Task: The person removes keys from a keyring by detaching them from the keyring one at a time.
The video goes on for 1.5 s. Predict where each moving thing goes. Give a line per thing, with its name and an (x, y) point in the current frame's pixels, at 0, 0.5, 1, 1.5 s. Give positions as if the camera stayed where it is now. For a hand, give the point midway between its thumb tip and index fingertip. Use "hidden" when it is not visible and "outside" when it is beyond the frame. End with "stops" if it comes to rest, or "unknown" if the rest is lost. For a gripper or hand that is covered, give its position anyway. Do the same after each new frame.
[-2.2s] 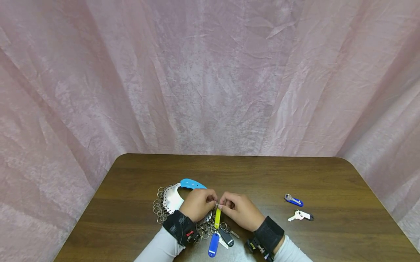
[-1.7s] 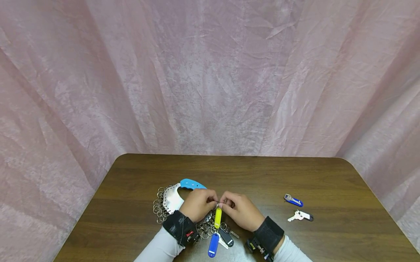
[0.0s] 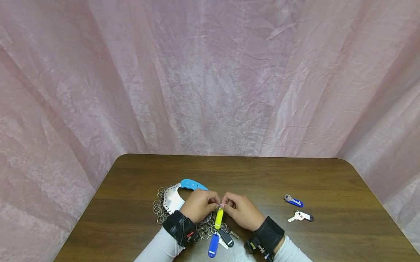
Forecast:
key with yellow tag: (219, 217) (221, 214) (226, 209) (237, 207)
right hand: (220, 206) (222, 203) (227, 200) (237, 199)

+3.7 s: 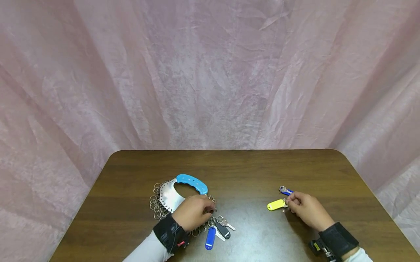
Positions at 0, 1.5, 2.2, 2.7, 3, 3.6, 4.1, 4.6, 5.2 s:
left hand: (211, 211) (210, 216) (210, 205) (209, 198) (208, 196) (207, 196) (205, 199) (202, 198) (212, 194)
right hand: (284, 201) (251, 204) (223, 209) (222, 204) (221, 200) (223, 199) (223, 197) (222, 196) (218, 192)

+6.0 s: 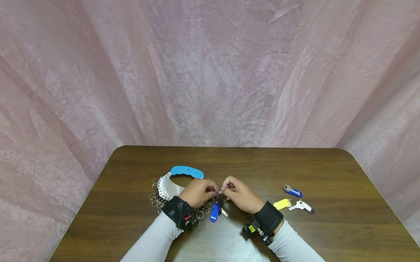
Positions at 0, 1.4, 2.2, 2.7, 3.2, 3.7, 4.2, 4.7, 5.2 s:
right hand: (222, 189) (215, 200) (214, 193) stops

